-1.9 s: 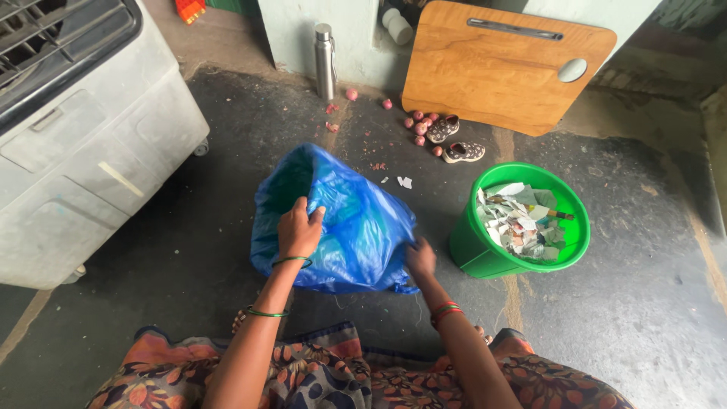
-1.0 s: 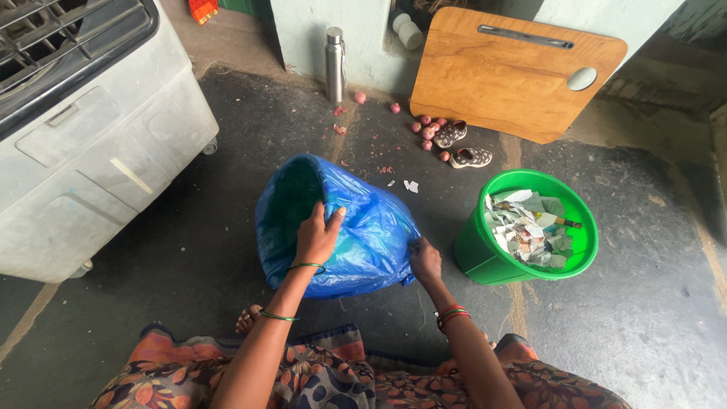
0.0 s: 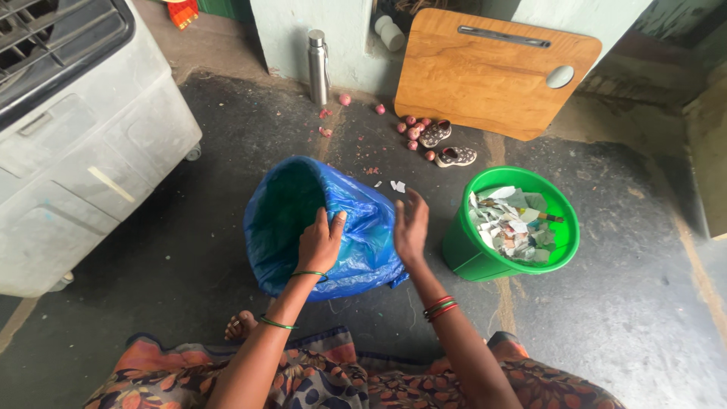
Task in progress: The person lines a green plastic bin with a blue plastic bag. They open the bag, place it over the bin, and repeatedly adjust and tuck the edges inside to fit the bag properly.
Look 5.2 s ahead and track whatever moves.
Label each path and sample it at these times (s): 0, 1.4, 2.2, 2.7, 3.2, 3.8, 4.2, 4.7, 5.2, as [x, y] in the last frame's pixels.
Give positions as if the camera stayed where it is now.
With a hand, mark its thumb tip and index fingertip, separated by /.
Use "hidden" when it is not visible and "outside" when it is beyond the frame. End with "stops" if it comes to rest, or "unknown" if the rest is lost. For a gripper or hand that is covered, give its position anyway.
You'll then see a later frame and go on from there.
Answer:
blue plastic bag: [324, 227] [322, 220] [365, 216] [356, 208] [346, 202] [348, 202] [355, 207] [355, 198] [359, 200]
empty green plastic bin: [316, 227] [314, 220] [368, 208] [361, 200] [353, 197] [352, 195] [361, 197] stops
left hand: [344, 214]/[333, 219] [355, 218]/[339, 215] [337, 264]/[339, 252] [352, 256]/[356, 246] [336, 256]/[342, 249] [355, 252]/[359, 252] [358, 251]/[359, 250] [327, 234]/[333, 233] [351, 245]/[350, 246]
right hand: [399, 206]/[411, 194] [393, 210]/[398, 203] [429, 205]/[423, 171] [390, 208]/[415, 184] [405, 217]/[398, 180] [386, 225]/[410, 199] [415, 224]/[413, 193] [419, 214]/[429, 185] [358, 233]/[363, 238]

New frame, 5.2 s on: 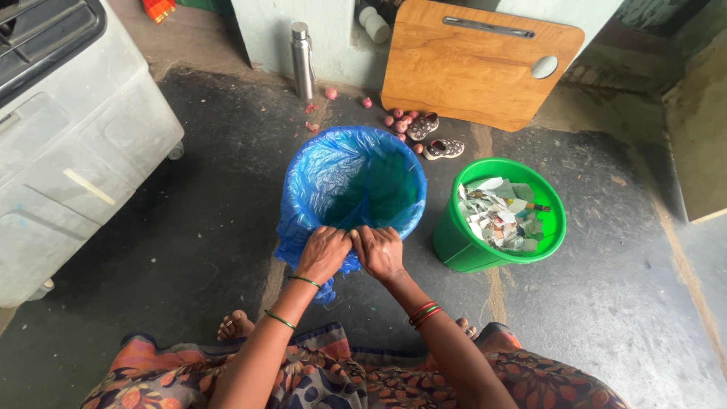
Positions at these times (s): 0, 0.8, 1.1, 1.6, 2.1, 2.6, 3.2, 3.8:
blue plastic bag: [352, 198] [350, 196] [362, 199] [369, 208] [366, 198] [368, 207] [360, 234] [386, 256]
empty green plastic bin: [357, 190] [354, 190] [365, 192] [373, 193] [368, 191] [371, 199] [363, 230] [389, 258]
left hand: [346, 243]/[345, 245] [319, 234]/[324, 230] [360, 248]/[361, 245] [315, 196]/[303, 183] [322, 209]/[309, 209] [319, 219]/[305, 213] [301, 220]/[286, 208] [336, 228]/[331, 219]
right hand: [353, 231]/[358, 235] [375, 229]/[383, 233] [386, 226]/[392, 233] [359, 226]/[365, 220] [377, 248]/[373, 242] [383, 263]/[381, 253] [345, 317]/[351, 304] [347, 210]/[338, 200]

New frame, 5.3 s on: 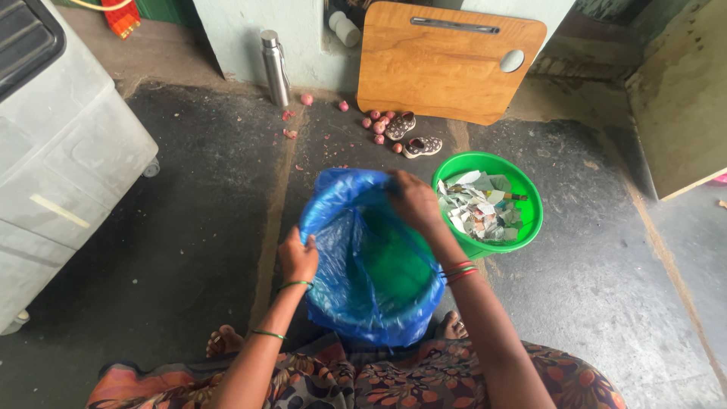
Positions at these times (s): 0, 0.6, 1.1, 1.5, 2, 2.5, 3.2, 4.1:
blue plastic bag: [370, 257] [335, 229] [343, 224] [329, 217] [321, 213] [324, 212] [294, 221] [283, 229]
empty green plastic bin: [374, 257] [338, 218] [345, 213] [331, 209] [325, 204] [328, 203] [291, 217] [273, 222]
left hand: [312, 237]/[308, 230] [281, 232]/[274, 229] [367, 240]/[341, 206] [361, 268]/[362, 260] [351, 255]/[353, 250] [355, 255]/[355, 250] [346, 238]/[323, 246] [320, 230]/[310, 238]
right hand: [388, 191]/[389, 170] [391, 217]/[401, 206] [400, 216]/[409, 203] [383, 221]/[400, 206] [361, 234]/[384, 219] [363, 235]/[385, 223] [301, 276]/[326, 240] [351, 253]/[356, 242]

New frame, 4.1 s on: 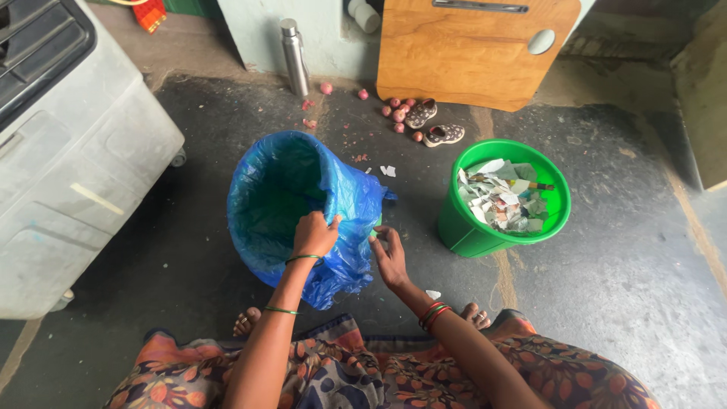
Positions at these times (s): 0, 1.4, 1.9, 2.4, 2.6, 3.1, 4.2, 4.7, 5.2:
blue plastic bag: [304, 216] [344, 216] [365, 217] [364, 217] [365, 219] [373, 227] [370, 228] [366, 226] [366, 245]
empty green plastic bin: [295, 209] [350, 209] [375, 212] [376, 206] [374, 209] [379, 210] [376, 208] [373, 209] [372, 236]
left hand: [340, 217]/[330, 225] [382, 266]/[378, 265] [389, 273]/[384, 271] [380, 276]/[365, 231] [353, 268]/[302, 227] [359, 273]/[350, 268] [302, 258]/[302, 257] [317, 211]/[297, 203] [312, 210]/[301, 194]
right hand: [371, 240]/[376, 230] [410, 206]/[419, 172] [435, 203]/[442, 176] [435, 202]/[440, 174] [434, 202]/[440, 174] [433, 204]/[440, 176] [435, 204]/[443, 176] [431, 204]/[437, 177] [408, 198]/[414, 166]

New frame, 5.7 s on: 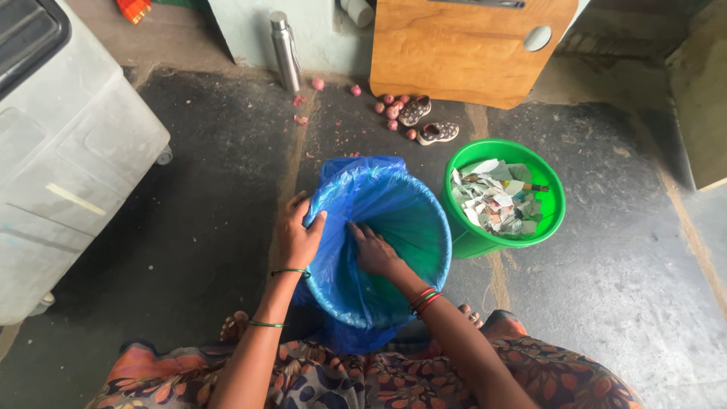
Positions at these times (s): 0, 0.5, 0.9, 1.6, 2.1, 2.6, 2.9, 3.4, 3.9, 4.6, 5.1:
blue plastic bag: [373, 248] [387, 250] [392, 261] [383, 268] [364, 274] [357, 271] [357, 268] [356, 244] [345, 222] [326, 217] [323, 216]
empty green plastic bin: [379, 247] [389, 256] [394, 268] [387, 272] [365, 282] [359, 276] [359, 270] [351, 233] [337, 208] [325, 203] [321, 203]
left hand: [324, 213]/[312, 196] [339, 227]/[329, 203] [341, 233]/[338, 208] [339, 230]/[340, 207] [324, 233]/[329, 215] [313, 226]/[315, 207] [306, 225]/[304, 204] [284, 223]/[275, 201] [272, 226]/[256, 208] [268, 227]/[251, 213] [267, 228]/[249, 215]
right hand: [357, 252]/[351, 220] [344, 260]/[340, 232] [373, 221]/[372, 219] [381, 194]/[372, 184] [420, 188]/[419, 188] [393, 205]/[394, 203] [412, 182]/[409, 183] [403, 186]/[399, 186] [427, 177]/[412, 179] [368, 230]/[365, 219] [372, 243]/[385, 180]

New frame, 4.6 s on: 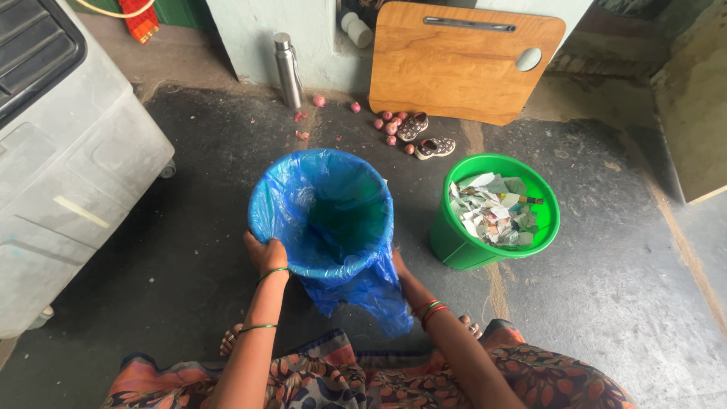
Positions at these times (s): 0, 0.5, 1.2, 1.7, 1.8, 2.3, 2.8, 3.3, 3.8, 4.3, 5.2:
blue plastic bag: [327, 229] [324, 229] [328, 229] [353, 224] [356, 223] [365, 225] [366, 231] [358, 235] [366, 239] [386, 241] [393, 250]
empty green plastic bin: [326, 216] [323, 216] [327, 215] [351, 210] [355, 209] [369, 216] [372, 222] [361, 226] [373, 234] [391, 243] [399, 252]
left hand: [270, 240]/[253, 226] [269, 241]/[252, 229] [279, 239]/[258, 232] [322, 233]/[295, 236] [330, 240]/[301, 240] [276, 225]/[274, 226] [302, 239]/[303, 234] [306, 241]/[283, 221] [315, 242]/[300, 215] [339, 239]/[321, 216] [343, 246]/[333, 225]
right hand: [368, 242]/[365, 231] [373, 255]/[385, 193] [377, 247]/[385, 237] [425, 208]/[406, 215] [432, 198]/[407, 212] [429, 218]/[432, 209] [425, 220]/[432, 208] [419, 221]/[427, 207] [387, 220]/[392, 216] [347, 274]/[355, 252] [393, 222]/[394, 205]

